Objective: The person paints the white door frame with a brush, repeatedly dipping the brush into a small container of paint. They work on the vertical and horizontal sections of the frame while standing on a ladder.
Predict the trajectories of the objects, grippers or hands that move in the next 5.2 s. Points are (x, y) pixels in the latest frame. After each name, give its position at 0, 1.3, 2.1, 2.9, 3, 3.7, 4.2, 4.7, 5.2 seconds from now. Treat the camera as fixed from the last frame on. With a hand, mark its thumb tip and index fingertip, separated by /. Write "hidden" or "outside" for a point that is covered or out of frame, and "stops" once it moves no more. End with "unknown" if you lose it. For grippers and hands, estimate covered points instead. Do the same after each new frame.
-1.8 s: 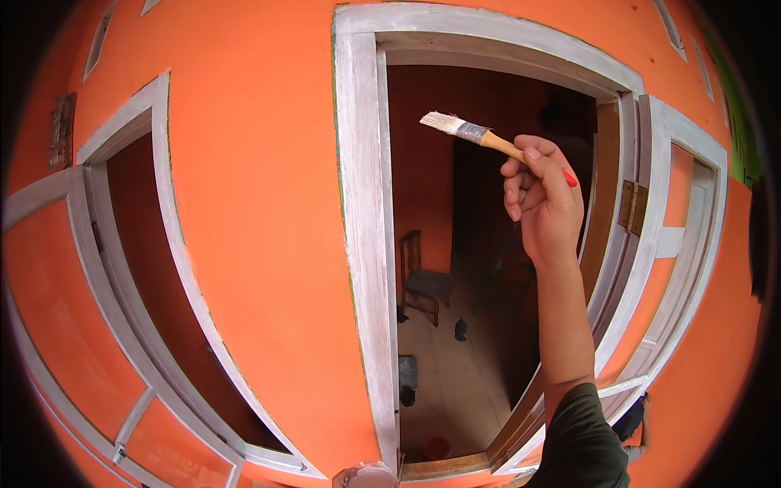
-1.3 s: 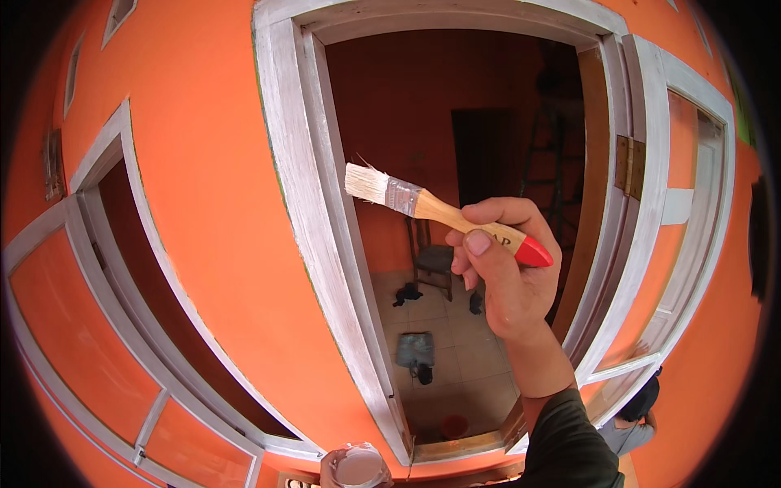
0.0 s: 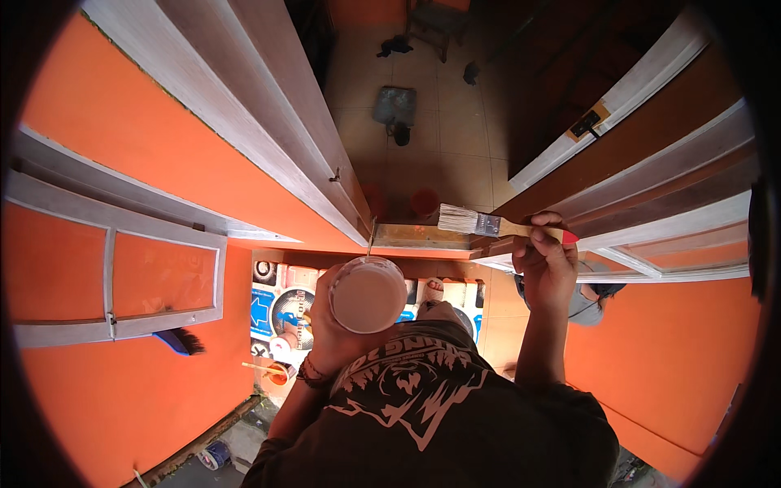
wooden paintbrush with red tip: (505, 227) (466, 263) (472, 293) (511, 252) (517, 250) (627, 227) (615, 234) hidden hidden
clear plastic paint cup: (367, 295) (429, 265) (436, 263) (446, 250) (448, 243) (505, 209) (499, 219) (474, 243) (465, 250)
left hand: (398, 324)/(356, 264) (442, 275)/(409, 228) (439, 276)/(424, 226) (449, 275)/(429, 214) (448, 271)/(432, 207) (510, 254)/(493, 169) (500, 264)/(487, 176) (483, 287)/(469, 214) (475, 295)/(469, 225)
right hand: (537, 231)/(533, 218) (461, 268)/(471, 254) (480, 308)/(476, 306) (516, 252)/(514, 244) (535, 241)/(527, 233) (654, 246)/(651, 226) (642, 250)/(639, 234) unknown

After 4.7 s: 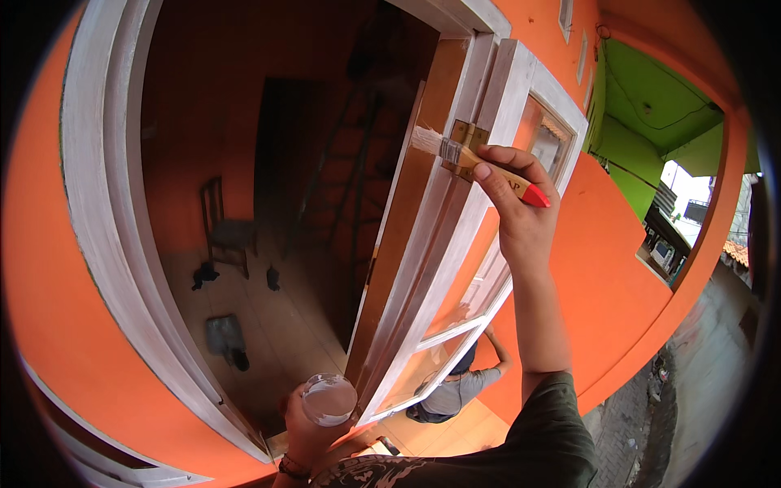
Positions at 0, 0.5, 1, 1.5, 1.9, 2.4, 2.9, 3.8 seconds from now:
wooden paintbrush with red tip: (473, 162) (430, 80) (446, 56) (436, 81) (434, 100) (455, 36) (435, 134) (421, 204)
left hand: (356, 420)/(315, 386) (356, 428)/(319, 392) (363, 425)/(318, 389) (351, 422)/(313, 389) (354, 426)/(314, 390) (357, 430)/(317, 392) (361, 432)/(318, 393) (364, 434)/(324, 395)
right hand: (483, 166)/(488, 153) (420, 114)/(422, 105) (418, 84)/(426, 76) (403, 112)/(417, 103) (403, 136)/(413, 125) (451, 54)/(448, 44) (427, 160)/(423, 148) (415, 233)/(413, 223)

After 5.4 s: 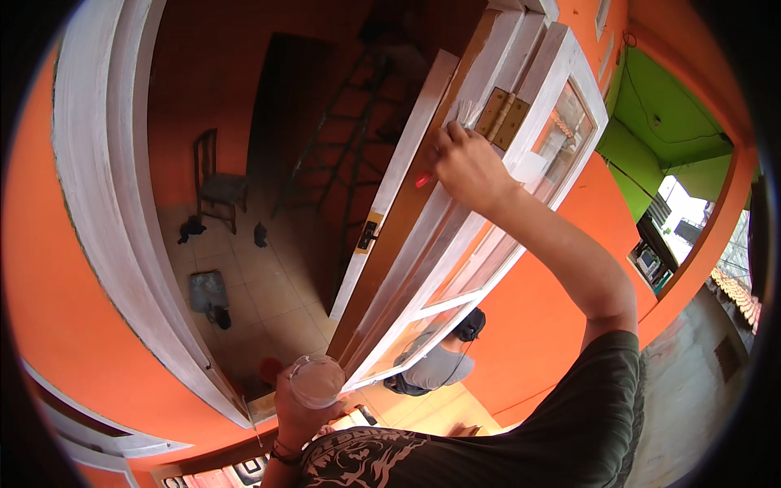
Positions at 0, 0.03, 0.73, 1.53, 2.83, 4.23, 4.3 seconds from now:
wooden paintbrush with red tip: (449, 142) (441, 161) (456, 134) (434, 174) (453, 117) (474, 113) (475, 109)
clear plastic paint cup: (317, 381) (318, 382) (320, 378) (316, 378) (308, 395) (301, 424) (300, 424)
left hand: (350, 406)/(306, 365) (349, 405)/(305, 364) (348, 401)/(305, 361) (343, 401)/(302, 359) (335, 416)/(292, 377) (328, 443)/(283, 408) (328, 444)/(284, 409)
right hand: (454, 147)/(449, 137) (442, 177)/(438, 168) (445, 153)/(443, 144) (422, 202)/(420, 193) (444, 130)/(446, 121) (457, 131)/(460, 122) (464, 115)/(466, 106)

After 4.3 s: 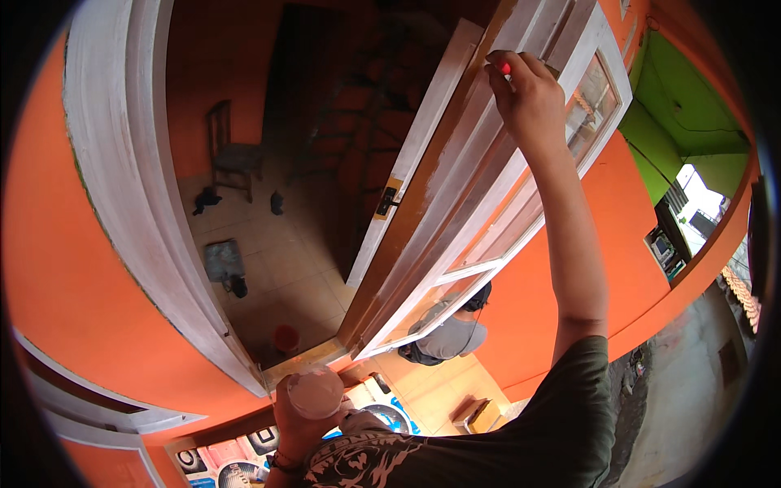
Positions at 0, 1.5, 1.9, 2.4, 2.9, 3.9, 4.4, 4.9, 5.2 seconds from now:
wooden paintbrush with red tip: (500, 68) (449, 142) (400, 247) (418, 214) (408, 206) (288, 436) (287, 422) (302, 419) (317, 396)
clear plastic paint cup: (315, 392) (314, 391) (304, 400) (297, 406) (290, 405) (274, 437) (278, 433) (282, 426) (291, 419)
left hand: (343, 413)/(299, 377) (344, 410)/(296, 374) (336, 422)/(287, 383) (331, 426)/(279, 390) (325, 418)/(274, 384) (284, 444)/(237, 424) (286, 439)/(241, 419) (293, 436)/(246, 413) (300, 430)/(256, 406)
right hand: (489, 73)/(491, 64) (435, 159)/(440, 150) (398, 261)/(394, 253) (408, 235)/(402, 229) (406, 209)/(411, 197) (303, 438)/(291, 436) (289, 425)/(285, 415) (312, 422)/(300, 420) (322, 398)/(314, 387)

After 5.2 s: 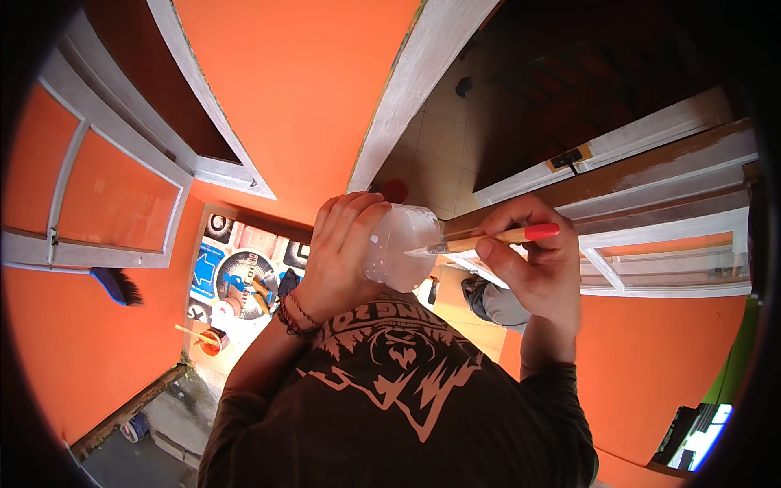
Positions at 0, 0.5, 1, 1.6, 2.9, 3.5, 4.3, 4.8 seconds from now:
wooden paintbrush with red tip: (480, 242) (599, 197) hidden hidden hidden hidden hidden (705, 83)
clear plastic paint cup: (403, 246) (436, 229) (464, 238) (465, 232) (472, 215) (466, 213) stops
left hand: (391, 265)/(389, 204) (446, 270)/(434, 198) (470, 267)/(471, 217) (468, 264)/(468, 210) (476, 248)/(476, 196) (470, 249)/(464, 189) stops
right hand: (481, 248)/(487, 231) (624, 206)/(618, 199) unknown

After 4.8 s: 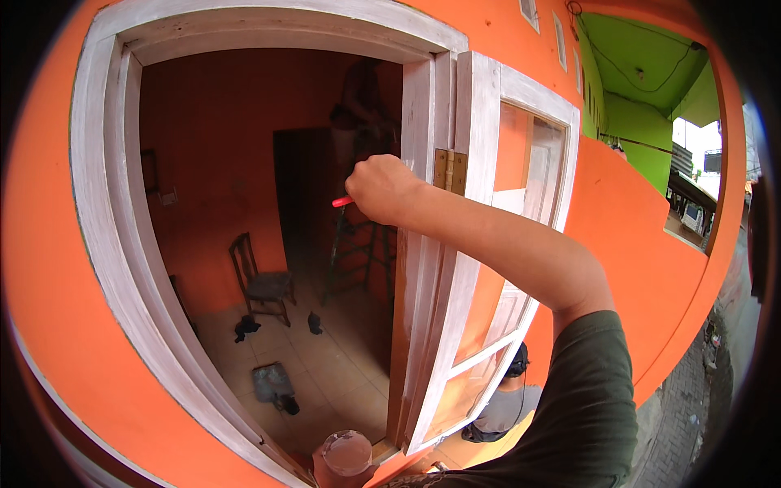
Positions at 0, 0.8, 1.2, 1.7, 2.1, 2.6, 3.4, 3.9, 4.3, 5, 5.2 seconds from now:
wooden paintbrush with red tip: (358, 196) (386, 265) (382, 151) (367, 298) (387, 210) (387, 227) (388, 222) (393, 325) (386, 208) (369, 432) (367, 433)
clear plastic paint cup: (348, 454) (344, 458) (344, 462) (333, 467) (325, 477) outside outside stops
left hand: (375, 467)/(330, 443) (375, 472)/(332, 448) (377, 476)/(330, 450) (365, 480)/(320, 453) outside/(313, 463) outside/(311, 480) outside/(305, 484) outside outside outside outside
right hand: (362, 190)/(368, 186) (378, 281)/(382, 278) (387, 169)/(386, 158) (376, 300)/(375, 296) (386, 228)/(383, 218) (385, 238)/(389, 231) (390, 232)/(388, 222) (387, 333)/(387, 330) (387, 217)/(384, 204) (373, 421)/(369, 420) (379, 419)/(368, 420)

